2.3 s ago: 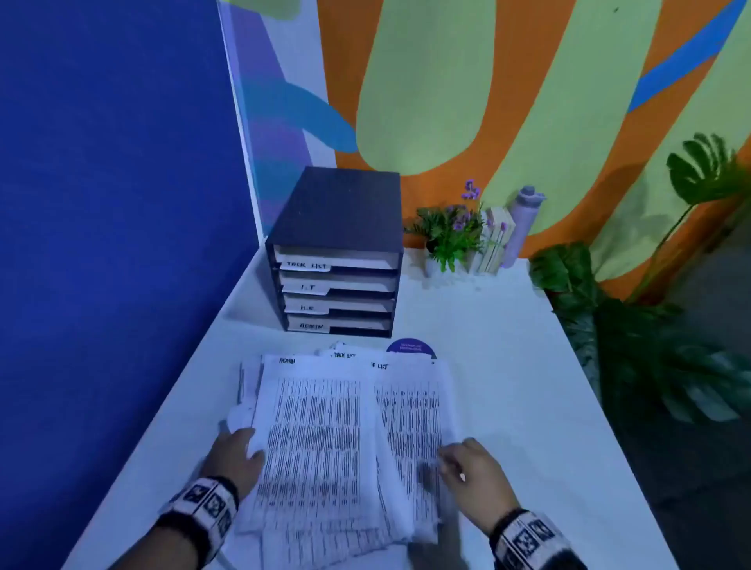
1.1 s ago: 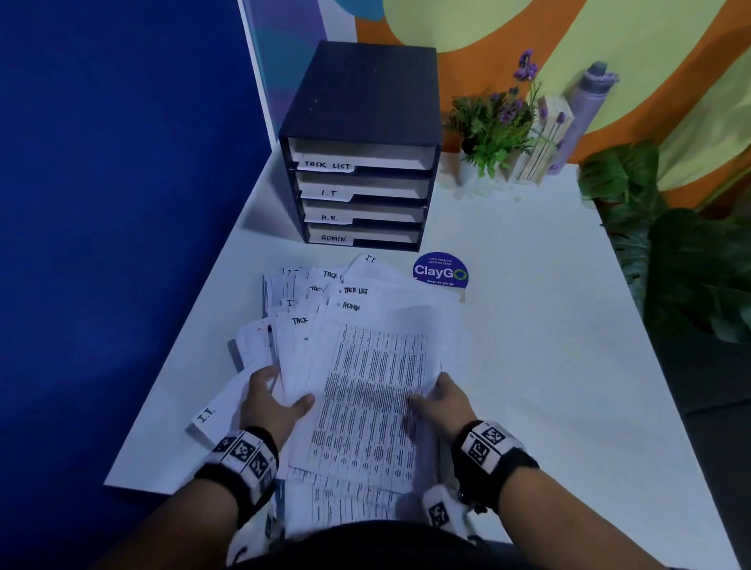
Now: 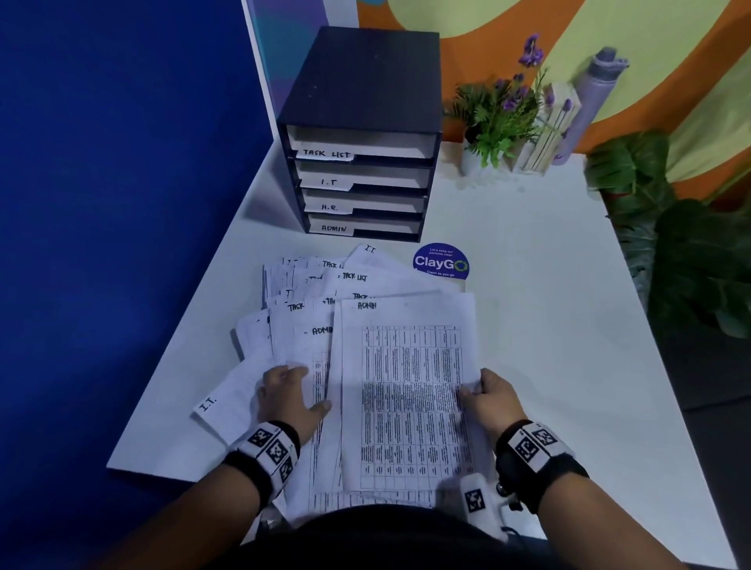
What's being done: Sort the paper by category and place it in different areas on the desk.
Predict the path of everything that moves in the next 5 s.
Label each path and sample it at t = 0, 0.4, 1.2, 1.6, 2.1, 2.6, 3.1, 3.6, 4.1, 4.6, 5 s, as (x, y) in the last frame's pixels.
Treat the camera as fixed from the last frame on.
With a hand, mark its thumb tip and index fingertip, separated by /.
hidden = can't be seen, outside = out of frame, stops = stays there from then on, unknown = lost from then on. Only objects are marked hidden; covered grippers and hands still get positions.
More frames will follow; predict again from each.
ADMIN paper stack: (408, 397) (389, 415) (410, 374) (397, 307) (402, 299) (540, 318) (562, 290) (583, 259) stops
TASK LIST paper stack: (393, 295) (393, 295) (393, 295) (393, 295) (393, 295) (393, 295) (393, 295) (393, 295) (386, 381) (351, 382) (363, 392)
left hand: (326, 398)/(303, 370) (316, 406)/(302, 381) (312, 346)/(301, 344) (337, 292)/(323, 264) (352, 320)/(348, 298) (367, 387)/(364, 330) (368, 387)/(364, 332) (361, 374)/(344, 328) (325, 368)/(299, 345) (303, 364)/(286, 349) (312, 368)/(308, 347)
right hand: (462, 394)/(474, 394) (436, 407)/(436, 398) (468, 368)/(479, 369) (458, 318)/(485, 270) (459, 356)/(464, 329) (591, 356)/(609, 328) (535, 340)/(520, 322) (559, 304)/(545, 281) (436, 398)/(445, 351) (395, 368)/(414, 367) (429, 391)/(425, 382)

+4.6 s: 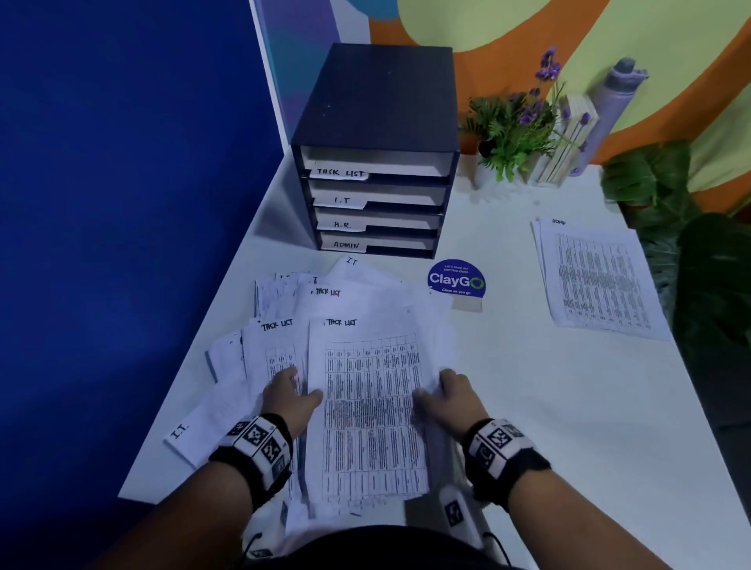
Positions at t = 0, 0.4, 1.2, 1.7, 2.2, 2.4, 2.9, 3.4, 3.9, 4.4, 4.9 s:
TASK LIST paper stack: (371, 414) (392, 424) (374, 450) (377, 439) (393, 427) (395, 427) (386, 364) (382, 338) (523, 303) (491, 276) (493, 266)
left hand: (319, 389)/(300, 373) (328, 394)/(323, 371) (293, 417)/(244, 388) (309, 430)/(273, 372) (318, 409)/(312, 397) (310, 388)/(317, 395) (320, 333)/(307, 314) (331, 360)/(326, 340) (346, 378)/(324, 339) (343, 396)/(299, 348) (344, 397)/(288, 350)
right hand: (414, 394)/(433, 392) (449, 418)/(444, 408) (430, 423)/(426, 426) (430, 417)/(431, 414) (448, 419)/(446, 410) (451, 416)/(449, 404) (447, 362)/(468, 313) (433, 395)/(446, 371) (572, 353)/(575, 342) (498, 326)/(492, 306) (476, 319)/(475, 306)

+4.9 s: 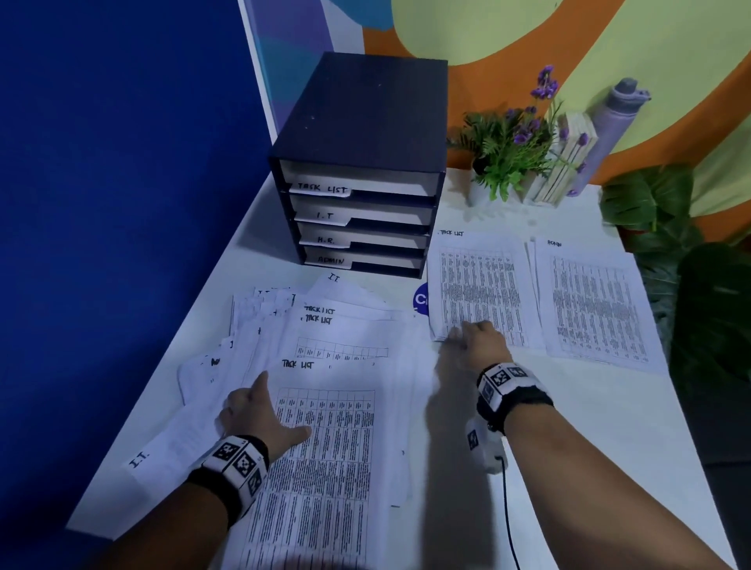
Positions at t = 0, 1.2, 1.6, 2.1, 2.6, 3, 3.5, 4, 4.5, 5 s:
TASK LIST paper stack: (319, 464) (376, 442) (398, 453) (402, 452) (379, 441) (391, 395) (392, 357) (501, 291) (480, 284) (480, 284)
ADMIN sheet: hidden hidden (277, 442) (283, 424) (289, 406) (287, 415) (310, 373) (342, 371) (385, 360) (546, 446)
left hand: (313, 427)/(259, 372) (294, 445)/(286, 410) (270, 441)/(257, 390) (275, 447)/(266, 389) (300, 432)/(278, 396) (295, 380)/(305, 377) (325, 351)/(318, 336) (305, 372)/(308, 350) (341, 372)/(351, 348) (372, 423)/(375, 378)
right hand: (459, 347)/(459, 332) (432, 427)/(435, 441) (450, 450)/(452, 446) (452, 451)/(457, 445) (425, 436)/(429, 441) (442, 389)/(442, 373) (461, 391)/(460, 384) (553, 329)/(548, 324) (456, 329)/(467, 306) (603, 456)/(635, 408)

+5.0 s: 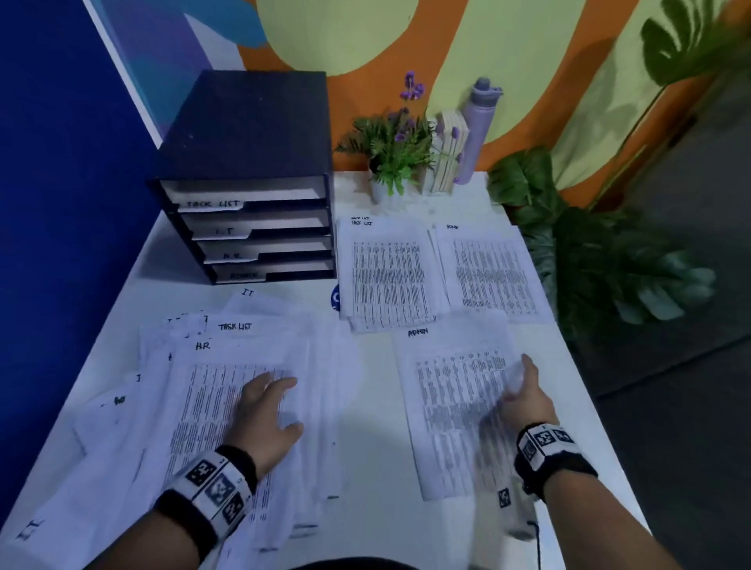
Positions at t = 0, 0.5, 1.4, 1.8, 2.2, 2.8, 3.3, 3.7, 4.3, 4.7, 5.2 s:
ADMIN sheet: (464, 405) (494, 409) (504, 297) (492, 278) stops
H.R. paper stack: (217, 417) (217, 417) (217, 417) (217, 417) (217, 417) (189, 432) (205, 460) (225, 465) (244, 489) (217, 485) (243, 505)
left hand: (297, 423)/(295, 379) (333, 483)/(331, 421) (282, 419)/(262, 383) (277, 430)/(262, 389) (280, 428)/(265, 388) (192, 450)/(116, 427) (183, 459)/(162, 433) (178, 465)/(179, 441) (166, 469)/(163, 460) (170, 461)/(173, 477) (142, 498)/(92, 469)
right hand: (508, 402)/(527, 355) (447, 413)/(449, 395) (551, 325)/(535, 301) (521, 298)/(522, 272) (483, 316)/(473, 308) (297, 415)/(293, 416) (307, 422)/(307, 416) (334, 427)/(332, 423) (343, 453)/(345, 444) (326, 433)/(335, 405) (335, 442)/(331, 439)

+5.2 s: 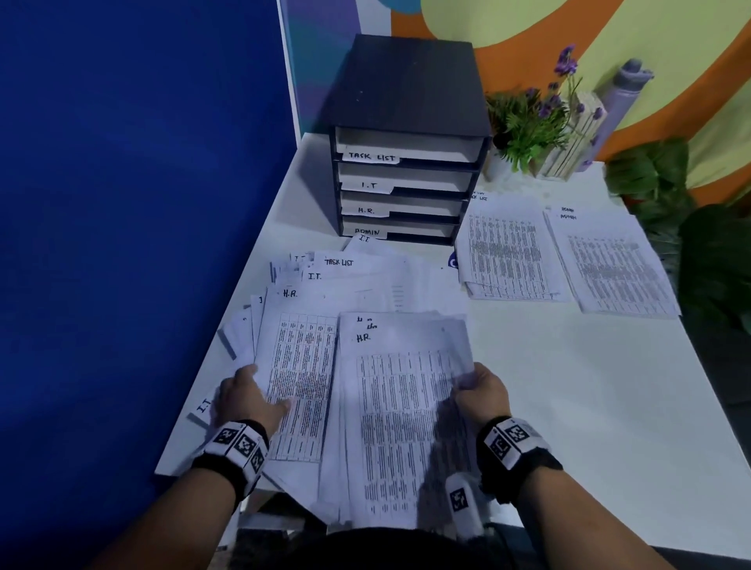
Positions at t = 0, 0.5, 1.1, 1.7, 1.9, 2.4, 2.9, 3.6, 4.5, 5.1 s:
H.R. paper stack: (405, 417) (393, 417) (392, 380) (387, 303) (395, 319) (558, 403) (620, 409) (672, 402) stops
I.T. paper stack: hidden hidden hidden hidden (336, 336) (336, 336) (336, 336) (348, 347) (408, 368) (421, 372)
left hand: (292, 403)/(252, 372) (296, 404)/(258, 363) (293, 373)/(297, 369) (328, 299)/(315, 288) (348, 335)/(329, 316) (402, 393)/(388, 345) (400, 395)/(387, 347) (354, 382)/(288, 340) (343, 352)/(343, 338) (366, 330)/(358, 326)
right hand: (462, 389)/(457, 385) (443, 389)/(440, 391) (446, 370)/(444, 359) (461, 316)/(497, 268) (467, 341)/(478, 316) (616, 405)/(638, 383) (589, 412)/(577, 376) (485, 357)/(482, 347) (470, 361)/(477, 365) (488, 360)/(483, 352)

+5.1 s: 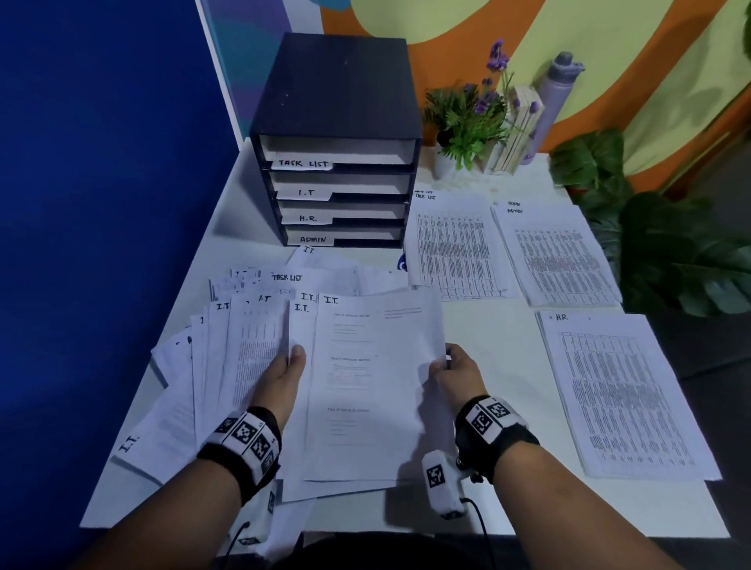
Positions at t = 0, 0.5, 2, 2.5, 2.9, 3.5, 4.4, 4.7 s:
I.T. paper stack: (367, 385) (469, 388) (490, 370) stops
I.T. paper stack with printed table: (252, 353) (252, 353) (304, 377) (308, 412) (325, 404) (323, 407) (335, 409) (329, 420)
left hand: (303, 348)/(300, 343) (413, 368)/(407, 333) (277, 393)/(228, 371) (290, 425)/(257, 380) (264, 407)/(208, 365) (252, 398)/(241, 379) (251, 399)/(238, 363) (253, 388)/(243, 358)
right hand: (436, 366)/(430, 357) (532, 365)/(536, 346) (406, 371)/(393, 371) (371, 381)/(383, 376) (410, 379)/(419, 382) (407, 373)/(415, 377) (415, 379)/(408, 354) (405, 377)/(397, 362)

